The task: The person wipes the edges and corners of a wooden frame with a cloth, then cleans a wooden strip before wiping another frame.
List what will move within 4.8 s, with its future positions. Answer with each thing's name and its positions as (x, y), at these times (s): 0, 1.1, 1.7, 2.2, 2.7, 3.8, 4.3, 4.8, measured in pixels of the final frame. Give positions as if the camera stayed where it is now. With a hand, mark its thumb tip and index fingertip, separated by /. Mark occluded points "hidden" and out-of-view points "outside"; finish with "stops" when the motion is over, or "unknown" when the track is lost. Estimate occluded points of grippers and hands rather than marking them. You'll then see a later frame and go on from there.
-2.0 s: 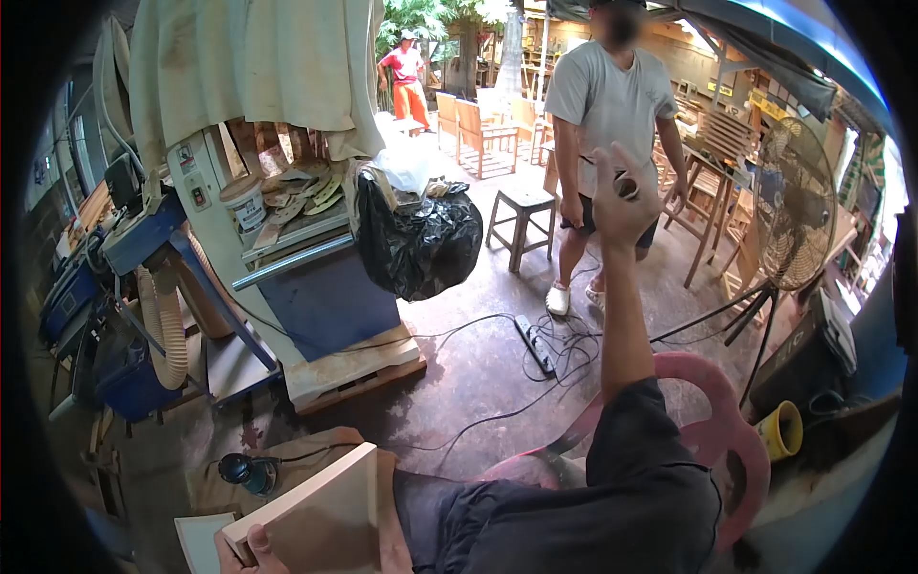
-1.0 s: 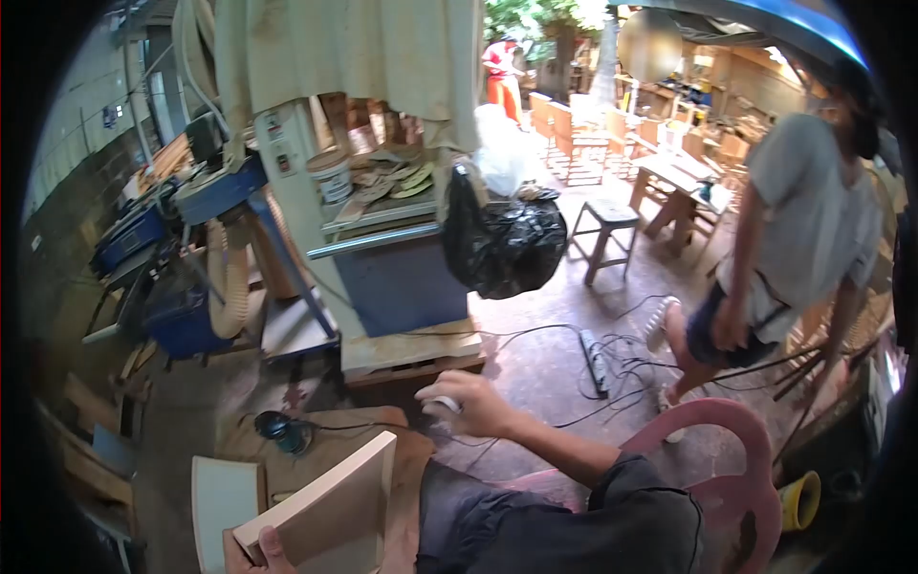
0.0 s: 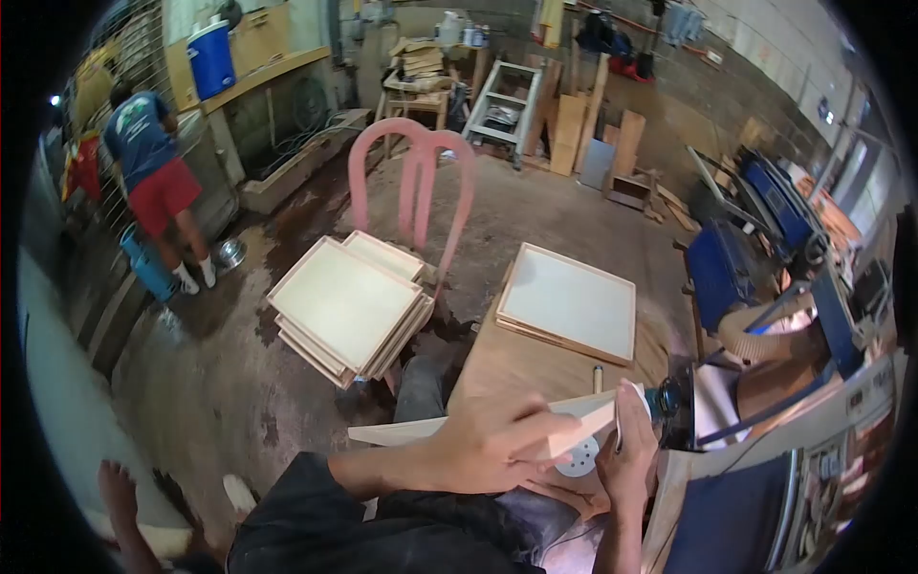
wooden frame with pale panel: (480, 430) (469, 442) (479, 437) (488, 433) (548, 428) (596, 424) (516, 422) (469, 450)
white flexible sanding disc: (631, 409) (614, 399) (614, 409) (620, 454) (614, 462) (629, 439) (630, 398) (631, 402)
left hand: (550, 461)/(578, 420) (589, 479)/(587, 377) (582, 486)/(581, 363) (584, 496)/(597, 371) (574, 498)/(599, 379) (575, 494)/(593, 380) (576, 483)/(601, 463) (570, 508)/(593, 503)
right hand: (615, 431)/(620, 390) (609, 455)/(606, 419) (609, 461)/(603, 417) (607, 470)/(596, 448) (591, 499)/(592, 454) (593, 479)/(605, 437) (593, 434)/(614, 393) (624, 427)/(617, 402)

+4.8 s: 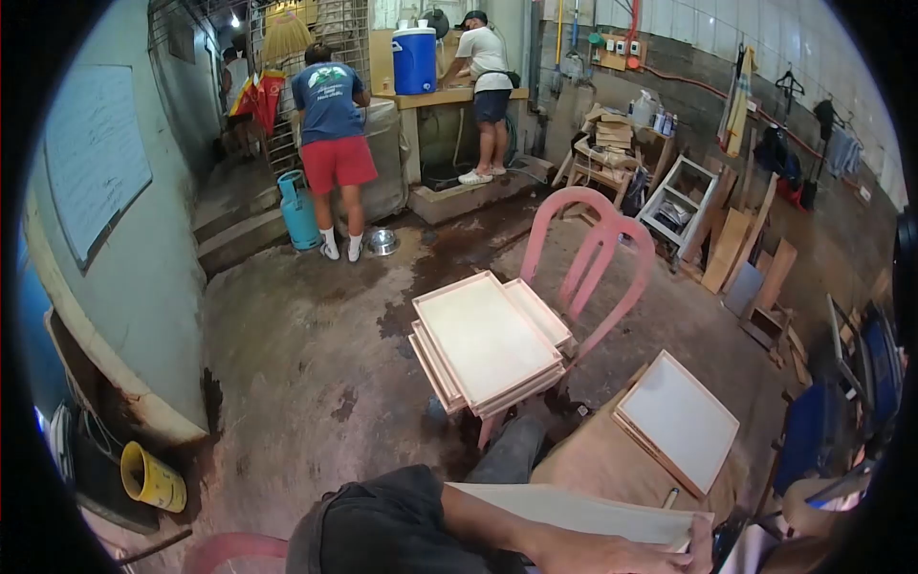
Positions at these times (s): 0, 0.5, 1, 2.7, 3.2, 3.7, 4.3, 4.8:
wooden frame with pale panel: (581, 517) (594, 527) (590, 532) hidden (584, 528) (595, 530) (592, 504) (581, 509)

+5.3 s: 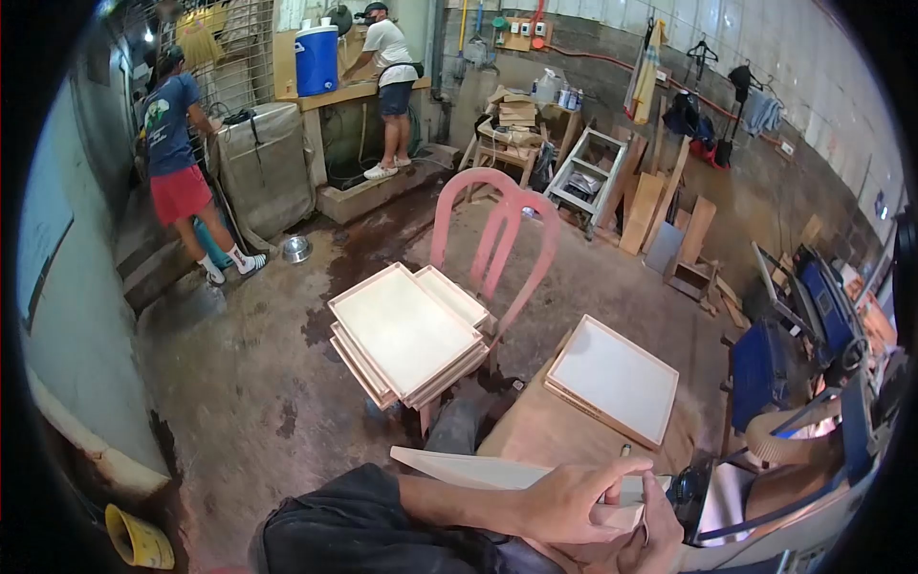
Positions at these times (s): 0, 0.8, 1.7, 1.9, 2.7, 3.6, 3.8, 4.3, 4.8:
wooden frame with pale panel: (519, 481) (500, 475) (521, 481) (518, 477) (551, 483) (562, 490) (557, 491) (543, 492) (527, 489)
white flexible sanding disc: (654, 492) (639, 490) (650, 505) (661, 490) (653, 514) (639, 532) (647, 527) (645, 516) (647, 508)
left hand: (622, 521)/(646, 456) (619, 525)/(649, 463) (627, 534)/(664, 474) (620, 531)/(659, 467) (606, 542)/(642, 497) (614, 546)/(652, 473) (612, 548)/(652, 471) (618, 550)/(656, 480) (616, 548)/(646, 477)
right hand: (635, 525)/(653, 482) (625, 530)/(634, 491) (636, 539)/(645, 506) (642, 520)/(664, 487) (638, 515)/(658, 483) (605, 562)/(635, 517) (604, 549)/(642, 505) (616, 555)/(639, 514) (626, 528)/(634, 499)

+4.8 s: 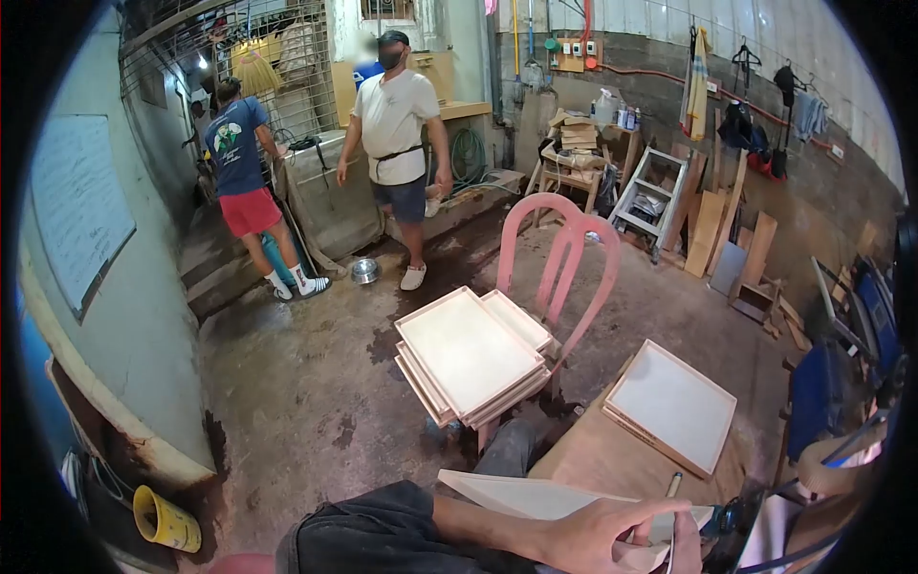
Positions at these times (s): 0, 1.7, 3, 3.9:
wooden frame with pale panel: (562, 505) (575, 499) (694, 560) (689, 570)
white flexible sanding disc: (678, 534) (669, 526) (675, 570) outside
left hand: (639, 572)/(681, 500) (644, 558)/(682, 490) outside/(687, 518) (639, 569)/(692, 511)
right hand: (654, 553)/(668, 524) (631, 559)/(665, 522) outside/(686, 545) outside/(673, 561)

